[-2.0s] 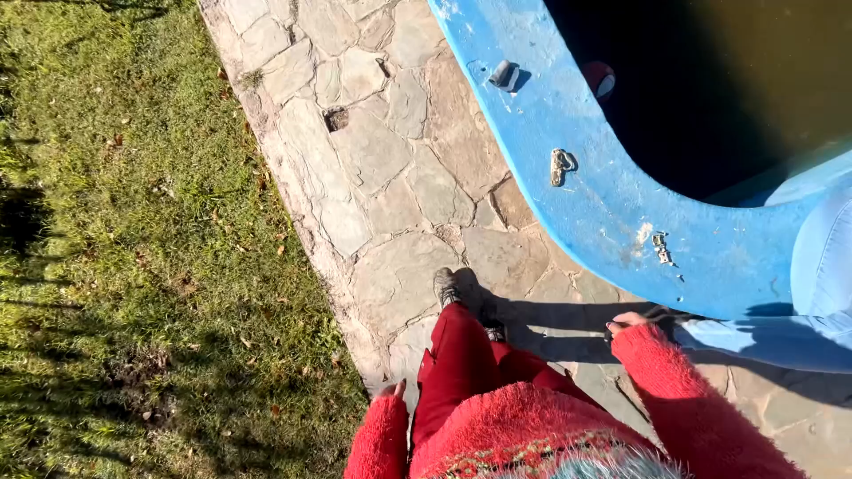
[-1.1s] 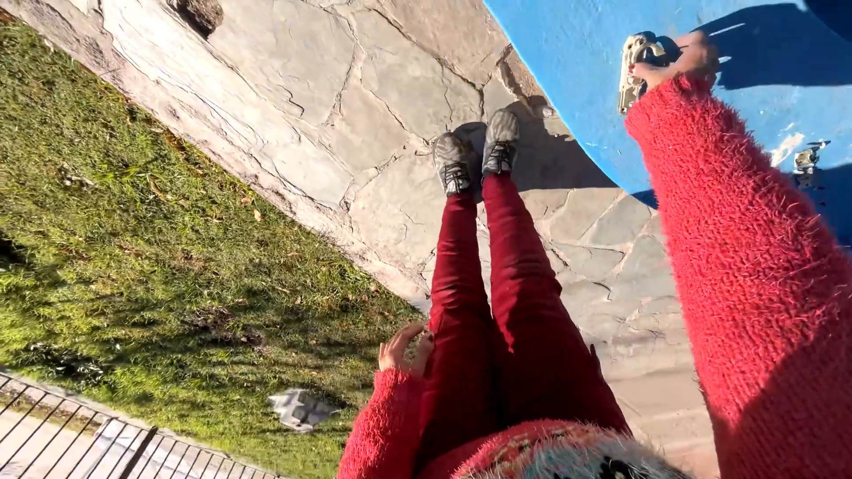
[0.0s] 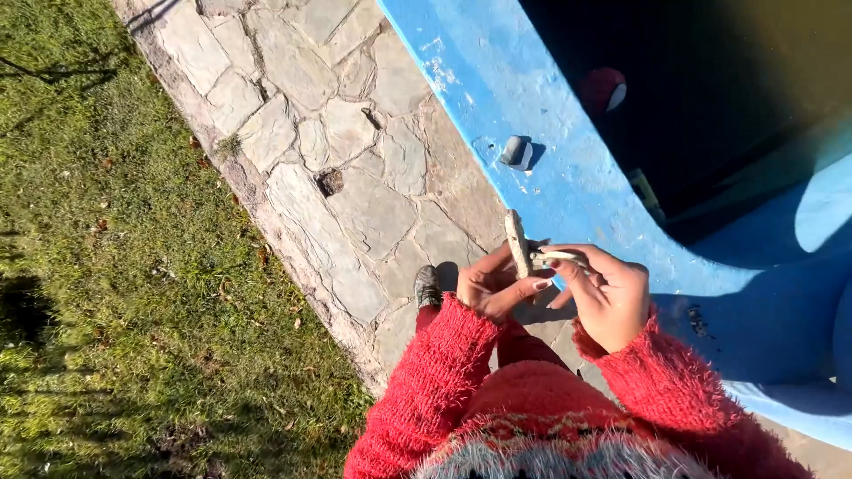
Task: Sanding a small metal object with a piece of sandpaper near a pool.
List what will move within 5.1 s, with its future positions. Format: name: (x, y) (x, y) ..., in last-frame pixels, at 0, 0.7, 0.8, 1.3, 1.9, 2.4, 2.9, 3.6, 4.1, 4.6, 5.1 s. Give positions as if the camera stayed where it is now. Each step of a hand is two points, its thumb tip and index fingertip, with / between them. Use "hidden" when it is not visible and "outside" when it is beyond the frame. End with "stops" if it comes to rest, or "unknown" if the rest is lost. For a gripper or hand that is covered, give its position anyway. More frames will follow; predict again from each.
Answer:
metal latch plate with ring: (520, 247) (304, 426) (316, 420) (274, 449) (311, 476) (285, 393) (451, 232) (497, 145) (545, 145) (463, 259) (400, 280)
gray piece of sandpaper: (515, 152) (515, 152) (515, 152) (515, 152) (515, 152) (515, 152) (515, 152) (555, 90) (550, 152) (531, 183) (491, 167)
left hand: (537, 287)/(534, 246) (459, 322)/(454, 271) (460, 324)/(453, 270) (483, 330)/(460, 270) (492, 333)/(499, 290) (386, 302)/(491, 247) (453, 267)/(453, 272) (467, 208)/(479, 216) (502, 188)/(522, 178) (446, 223)/(477, 205) (406, 223)/(442, 208)
right hand: (556, 265)/(548, 250) (483, 241)/(465, 266) (499, 237)/(480, 238) (592, 268)/(575, 250) (505, 266)/(500, 284) (475, 298)/(468, 308) (594, 245)/(586, 257) (537, 108)/(554, 106) (561, 180)/(556, 156) (537, 219)/(537, 184) (497, 199)/(486, 181)

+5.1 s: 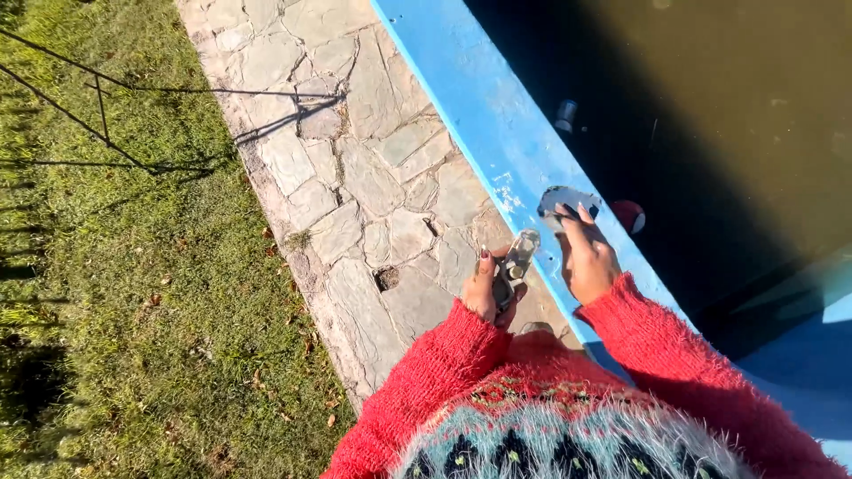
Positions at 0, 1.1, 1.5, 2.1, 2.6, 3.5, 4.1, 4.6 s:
metal latch plate with ring: (513, 267) (555, 323) (582, 321) (628, 323) (598, 315) (497, 280) (484, 279) (514, 290)
gray piece of sandpaper: (567, 208) (599, 324) (661, 331) (678, 318) (681, 338) (553, 309) (536, 307) (570, 311)
left hand: (481, 255)/(512, 249) (527, 303)/(563, 299) (560, 318)/(583, 300) (612, 351)/(615, 299) (591, 338)/(597, 316) (526, 299)/(526, 307) (523, 304)/(505, 281) (552, 315)/(527, 284)
right hand: (570, 239)/(560, 222) (590, 313)/(596, 300) (676, 315)/(680, 315) (643, 350)/(658, 315) (706, 338)/(697, 306) (581, 336)/(584, 302) (587, 338)/(582, 310) (596, 330)/(607, 303)

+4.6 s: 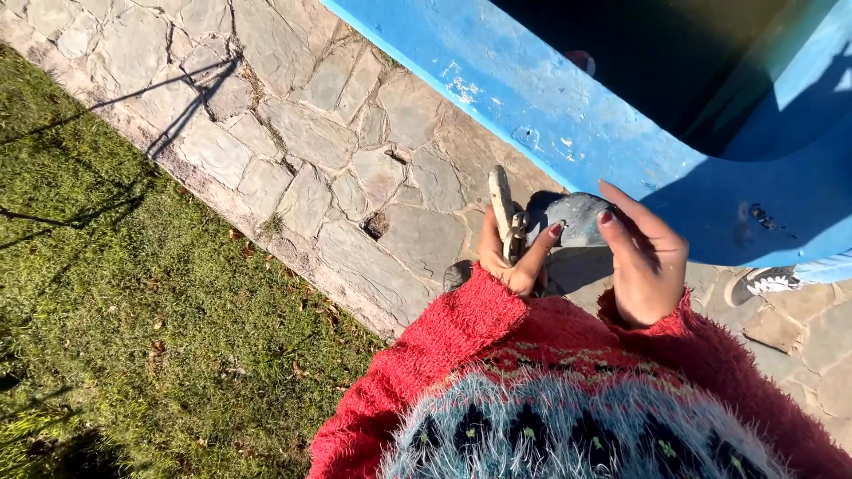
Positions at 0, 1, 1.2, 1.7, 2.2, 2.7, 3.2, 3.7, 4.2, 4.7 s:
metal latch plate with ring: (506, 217) (605, 232) (608, 233) (588, 240) (608, 237) (606, 236) (593, 234) (592, 240) (593, 243) (591, 248)
gray piece of sandpaper: (572, 220) (680, 189) (682, 191) (643, 217) (648, 227) (651, 230) (648, 223) (646, 212) (640, 232) (653, 210)
left hand: (554, 227)/(517, 205) (626, 243)/(615, 207) (631, 243)/(622, 195) (606, 272)/(599, 211) (615, 271)/(629, 238) (619, 274)/(620, 199) (602, 272)/(607, 200) (600, 276)/(604, 209) (597, 278)/(606, 205) (600, 282)/(607, 221)
right hand: (602, 225)/(604, 193) (654, 218)/(655, 196) (644, 237)/(636, 191) (648, 244)/(633, 217) (627, 234)/(628, 194) (662, 240)/(675, 205) (649, 240)/(643, 211) (633, 245)/(646, 210) (645, 236)/(648, 205) (650, 239)/(646, 212)

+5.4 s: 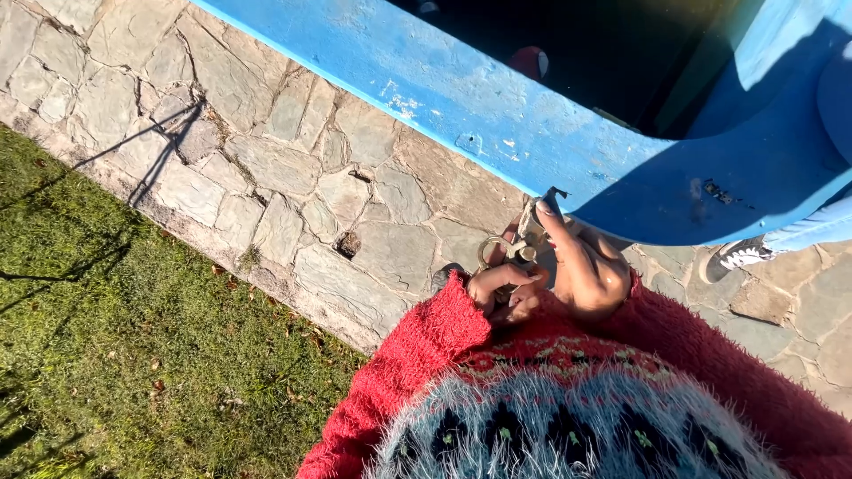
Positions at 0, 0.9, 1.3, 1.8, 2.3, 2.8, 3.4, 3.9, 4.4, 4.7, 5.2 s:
metal latch plate with ring: (520, 243) (532, 255) (534, 246) (524, 240) (553, 261) (517, 243) (515, 241) (510, 236) (514, 246) (522, 250) (532, 259)
gray piece of sandpaper: (549, 220) (582, 177) (567, 226) (549, 230) (524, 230) (542, 236) (541, 208) (537, 219) (544, 233) (551, 225) (554, 213)
left hand: (524, 283)/(532, 223) (530, 289)/(541, 228) (544, 275)/(553, 234) (533, 275)/(531, 204) (543, 295)/(553, 216) (526, 271)/(526, 201) (529, 272)/(519, 196) (526, 270)/(522, 203) (530, 279)/(523, 208) (534, 285)/(527, 213) (535, 279)/(533, 224)
right hand: (565, 242)/(550, 213) (591, 206)/(569, 175) (580, 225)/(585, 201) (538, 248)/(543, 228) (553, 250)/(564, 222) (541, 261)/(548, 229) (550, 239)/(544, 200) (552, 237)/(543, 205) (564, 238)/(544, 210) (568, 247)/(543, 220) (579, 239)/(538, 212)

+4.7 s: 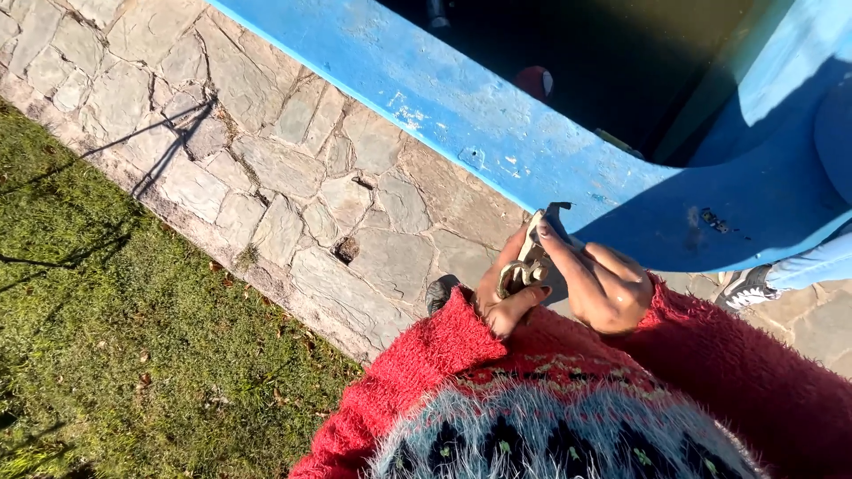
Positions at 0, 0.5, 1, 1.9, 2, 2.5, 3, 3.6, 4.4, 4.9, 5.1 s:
metal latch plate with ring: (524, 261) (534, 270) (541, 267) (531, 266) (531, 273) (512, 263) (511, 264) (523, 262) (515, 265) (505, 280) (511, 274)
gray piece of sandpaper: (555, 237) (559, 226) (605, 239) (579, 245) (575, 254) (549, 227) (556, 238) (559, 228) (551, 220) (562, 290) (567, 288)
left hand: (535, 296)/(532, 225) (537, 291)/(537, 236) (545, 297)/(542, 239) (491, 244)/(571, 303) (493, 242)/(560, 271) (490, 235)/(519, 280) (493, 238)/(508, 295) (511, 256)/(526, 271) (517, 260)/(522, 270) (480, 258)/(523, 284) (479, 252)/(519, 280)
right hand: (571, 260)/(547, 231) (583, 253)/(543, 224) (615, 211)/(597, 183) (594, 225)/(583, 190) (588, 229)/(576, 195) (553, 245)/(548, 222) (564, 256)/(543, 236) (588, 248)/(564, 228) (575, 244)/(545, 222) (567, 248)/(553, 216) (575, 254)/(561, 226)

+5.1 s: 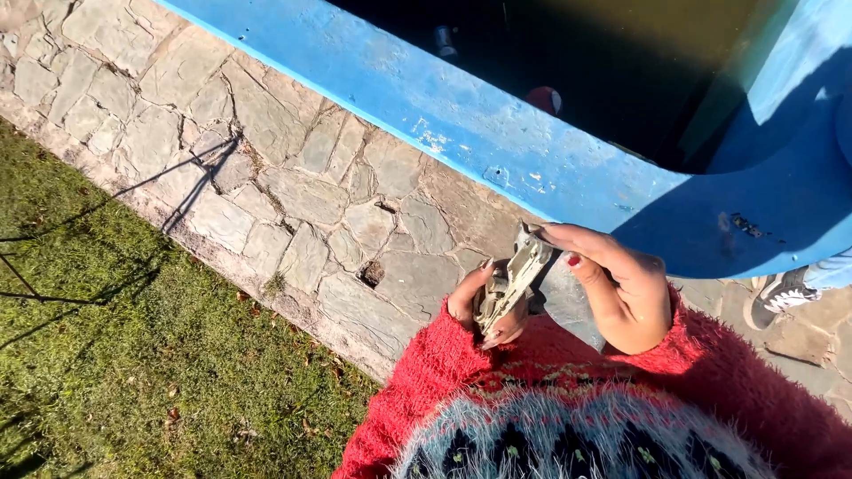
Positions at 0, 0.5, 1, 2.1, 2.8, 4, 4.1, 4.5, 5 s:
metal latch plate with ring: (513, 282) (512, 262) (525, 278) (518, 277) (524, 283) (531, 265) (537, 262) (545, 254) (541, 244)
gray piece of sandpaper: (566, 293) (556, 260) (541, 242) (550, 237) (566, 242) (556, 311) (562, 308) (568, 310) (578, 300)
left hand: (481, 262)/(521, 288) (485, 248)/(511, 242) (526, 240)/(543, 254) (528, 229)/(554, 229) (536, 241)/(561, 250) (529, 230)/(533, 255) (531, 239)/(533, 239) (542, 245)/(555, 215) (537, 207)/(548, 220)
right hand: (572, 259)/(557, 232) (573, 243)/(558, 212) (562, 244)/(540, 212) (550, 273)/(526, 258) (578, 261)/(551, 241) (539, 284)/(546, 282) (543, 284)/(550, 282) (547, 288)/(552, 286) (556, 270)/(551, 269)

